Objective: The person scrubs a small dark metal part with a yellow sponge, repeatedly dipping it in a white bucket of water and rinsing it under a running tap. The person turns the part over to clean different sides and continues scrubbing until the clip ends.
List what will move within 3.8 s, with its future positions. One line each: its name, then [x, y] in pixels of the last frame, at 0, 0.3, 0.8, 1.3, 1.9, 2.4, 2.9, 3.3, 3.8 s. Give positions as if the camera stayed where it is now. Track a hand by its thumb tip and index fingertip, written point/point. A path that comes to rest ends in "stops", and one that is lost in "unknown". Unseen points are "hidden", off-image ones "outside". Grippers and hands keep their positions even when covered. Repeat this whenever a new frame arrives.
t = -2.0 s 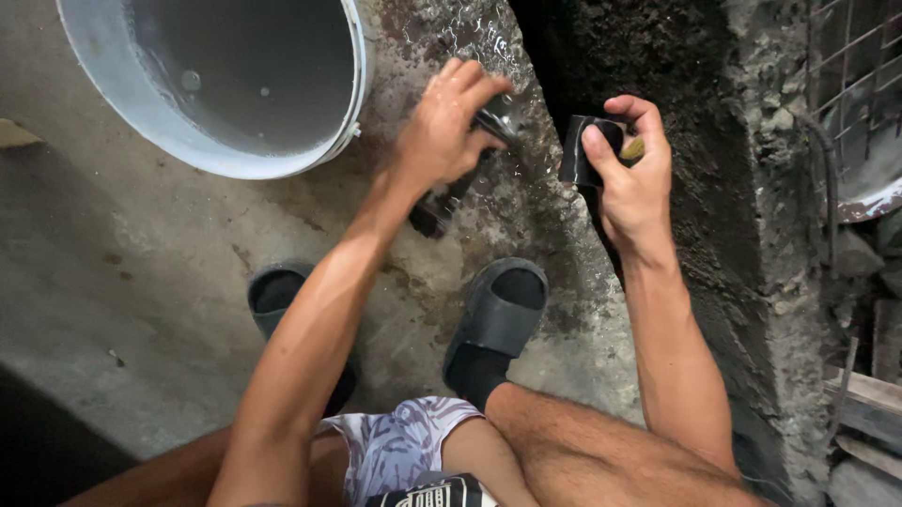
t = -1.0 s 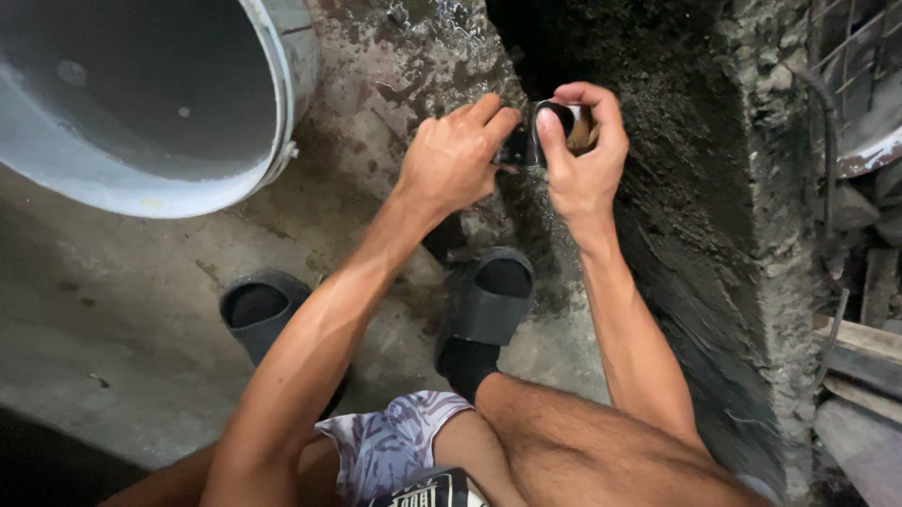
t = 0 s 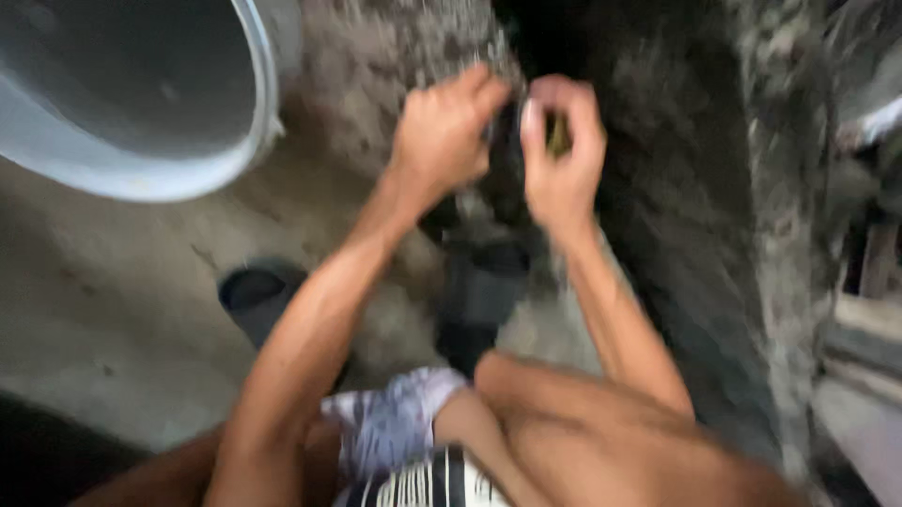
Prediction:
black sandpaper strip with yellow backing: [533, 127] [536, 105] [561, 162] [585, 168] [565, 140] [569, 134] [553, 145] [552, 143] [530, 94]
yellow sponge block: [558, 132] [561, 110] hidden hidden hidden hidden [573, 113] [577, 115] [562, 87]
left hand: [492, 130]/[507, 92] [486, 123]/[505, 82] [486, 137]/[495, 91] [491, 139]/[500, 93] [501, 141]/[499, 88] [497, 129]/[500, 86] [537, 150]/[508, 85] [528, 153]/[503, 89] [502, 148]/[495, 96]
right hand: [534, 107]/[541, 94] [535, 90]/[541, 79] [576, 147]/[557, 128] [615, 156]/[578, 141] [574, 126]/[569, 113] [570, 113]/[565, 105] [548, 131]/[544, 114] [550, 129]/[557, 109] [528, 80]/[551, 63]

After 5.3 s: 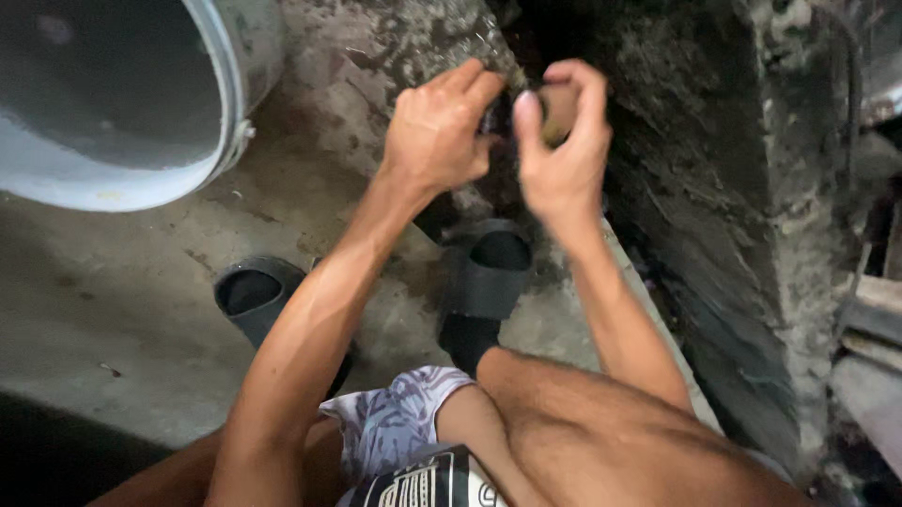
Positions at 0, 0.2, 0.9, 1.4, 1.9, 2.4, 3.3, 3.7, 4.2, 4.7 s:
dark metal bracket: [495, 118] [507, 117] [497, 100] [504, 101] [483, 113] [457, 91] [456, 96] [450, 71] [406, 235] [406, 235]
black sandpaper strip with yellow backing: [533, 115] [536, 82] [543, 56] [547, 51] [554, 102] [523, 125] [502, 80] [561, 100] [575, 115] [546, 144]
yellow sponge block: [558, 110] [563, 81] [559, 41] [572, 40] [590, 94] [542, 118] [519, 76] [597, 87] [589, 83] [511, 183]
left hand: [497, 141]/[498, 86] [500, 137]/[497, 88] [509, 125]/[486, 74] [504, 108]/[504, 72] [495, 120]/[492, 81] [453, 92]/[457, 69] [437, 81]/[450, 88] [452, 74]/[445, 64] [465, 155]/[501, 117] [441, 233]/[445, 171]
right hand: [524, 97]/[555, 68] [522, 84]/[558, 53] [524, 63]/[552, 13] [532, 34]/outside [561, 85]/[586, 49] [512, 108]/[538, 76] [496, 68]/[530, 33] [569, 99]/[589, 55] [530, 135]/[540, 10] [668, 241]/[614, 70]

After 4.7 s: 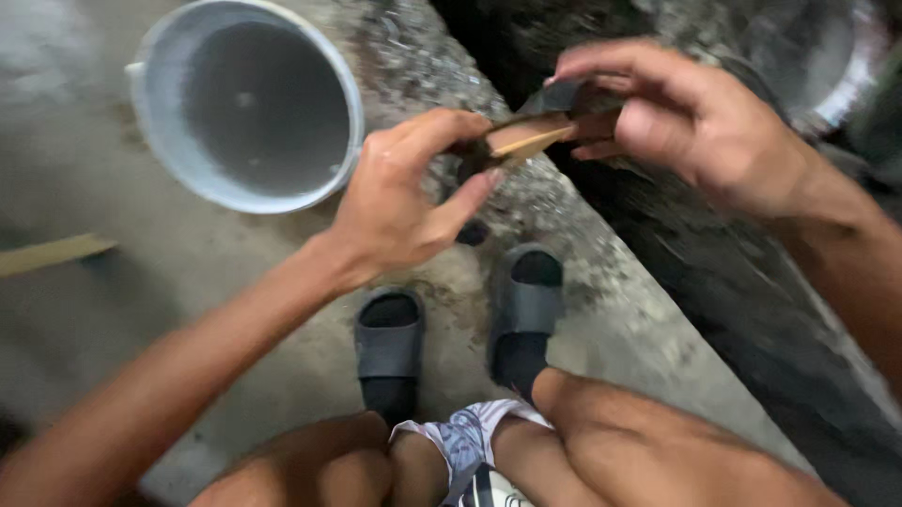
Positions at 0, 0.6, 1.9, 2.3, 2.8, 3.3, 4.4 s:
black sandpaper strip with yellow backing: [543, 104] [513, 87] [468, 167] [451, 141] [488, 139] [472, 140] [449, 188]
yellow sponge block: [528, 137] [475, 139] [543, 147] [558, 159] [489, 177] [484, 179] [482, 190]
left hand: [492, 180]/[490, 137] [482, 161]/[462, 128] [425, 166]/[417, 147] [425, 167]/[416, 154] [446, 191]/[451, 163] [440, 192]/[445, 163] [436, 203]/[453, 184]
right hand: [615, 123]/[569, 66] [532, 100]/[525, 112] [578, 137]/[566, 127] [569, 155]/[570, 123] [495, 187]/[515, 141] [472, 185]/[497, 136] [476, 188]/[495, 158]

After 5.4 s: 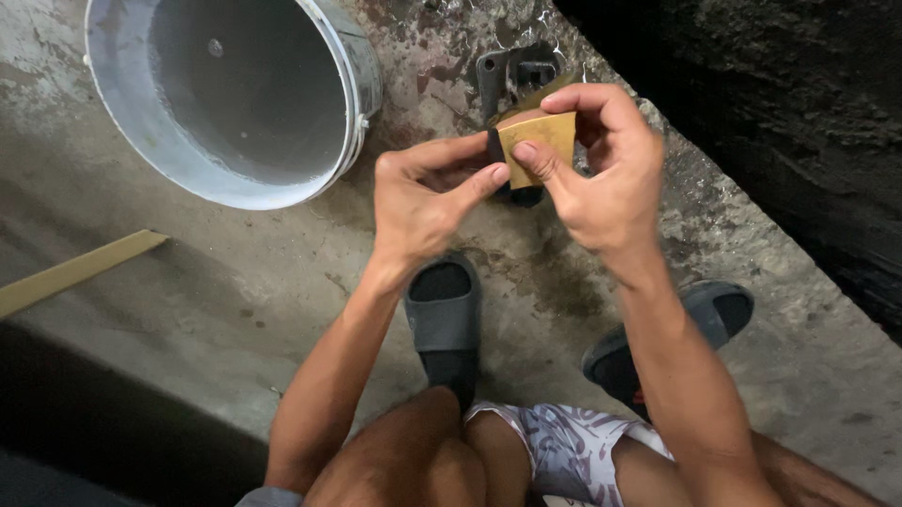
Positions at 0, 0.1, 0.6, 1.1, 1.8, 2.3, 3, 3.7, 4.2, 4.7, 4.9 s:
dark metal bracket: [513, 93] [513, 93] [513, 93] [513, 93] [510, 103] [497, 89] [511, 110] [515, 116] [516, 117] stops
black sandpaper strip with yellow backing: [510, 121] [502, 138] [514, 214] [547, 192] [563, 83] [602, 96] [560, 87] [579, 86] [563, 80] [553, 67] [551, 47]
yellow sponge block: [538, 146] [539, 155] [550, 214] [577, 188] [589, 81] [631, 91] [589, 85] [613, 80] [592, 76] [581, 62] [579, 42]
left hand: [500, 174]/[492, 136] [506, 178]/[498, 141] [516, 227]/[514, 200] [546, 213]/[534, 180] [528, 143]/[493, 89] [530, 142]/[496, 87] [540, 158]/[502, 92] [539, 174]/[514, 69] stops
right hand: [517, 153]/[547, 110] [517, 151]/[542, 119] [550, 209]/[539, 163] [545, 190]/[571, 163] [556, 64]/[599, 34] [597, 87]/[636, 67] [559, 81]/[599, 40] [584, 79]/[616, 59] [562, 54]/[603, 21] [556, 49]/[590, 27] [545, 48]/[581, 20]

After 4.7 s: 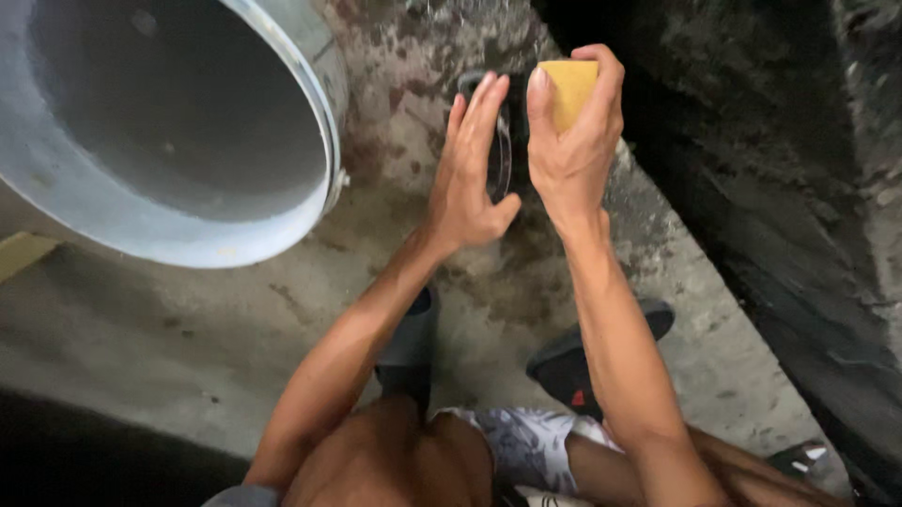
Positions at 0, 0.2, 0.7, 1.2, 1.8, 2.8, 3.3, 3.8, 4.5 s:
black sandpaper strip with yellow backing: [538, 90] [540, 71] [523, 111] [535, 68] [544, 110] [611, 52] [537, 218] [475, 249] [480, 246]
yellow sponge block: [568, 90] [569, 71] [553, 112] [566, 67] [574, 112] [657, 46] [490, 216] [499, 257] [502, 258]
left hand: [514, 192]/[499, 84] [515, 190]/[496, 84] [520, 187]/[497, 84] [526, 189]/[500, 84] [512, 189]/[498, 82] [518, 176]/[499, 70] [461, 229]/[454, 190] [457, 238]/[472, 224] [484, 252]/[494, 232]
right hand: [545, 75]/[580, 54] [535, 72]/[574, 48] [528, 80]/[568, 52] [538, 61]/[571, 46] [534, 106]/[584, 84] [635, 31]/[632, 32] [494, 228]/[510, 171] [486, 278]/[502, 251] [475, 286]/[492, 259]

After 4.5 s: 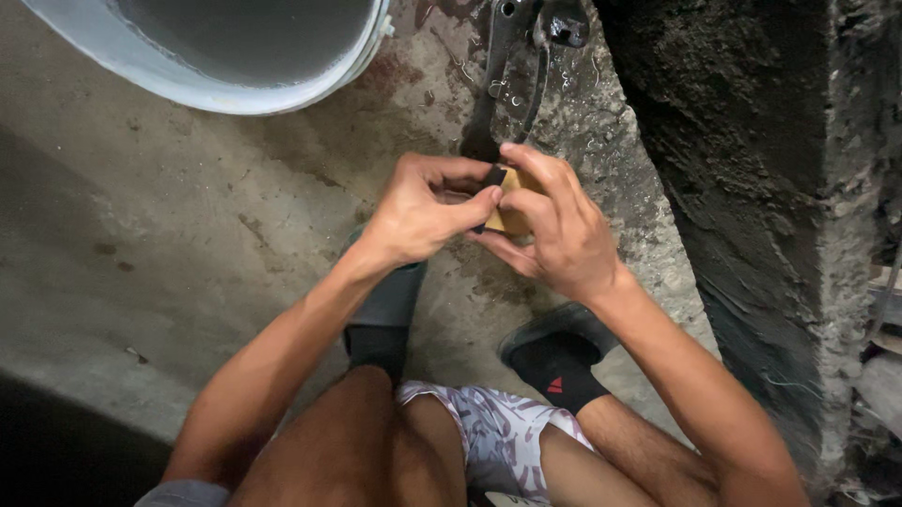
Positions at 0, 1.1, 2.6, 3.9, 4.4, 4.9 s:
black sandpaper strip with yellow backing: [492, 186] [591, 211] [549, 179] [495, 261] [516, 243] [526, 160]
yellow sponge block: [513, 201] hidden [607, 167] [533, 202] [535, 178] [550, 179]
left hand: [494, 195]/[503, 180] [562, 176]/[562, 143] [552, 163]/[531, 131] [487, 148]/[528, 168] [519, 186]/[537, 144] [531, 205]/[547, 137]
right hand: [479, 231]/[511, 189] [616, 168]/[563, 160] [582, 179]/[590, 167] [530, 246]/[544, 216] [560, 197]/[594, 110] [563, 181]/[570, 143]

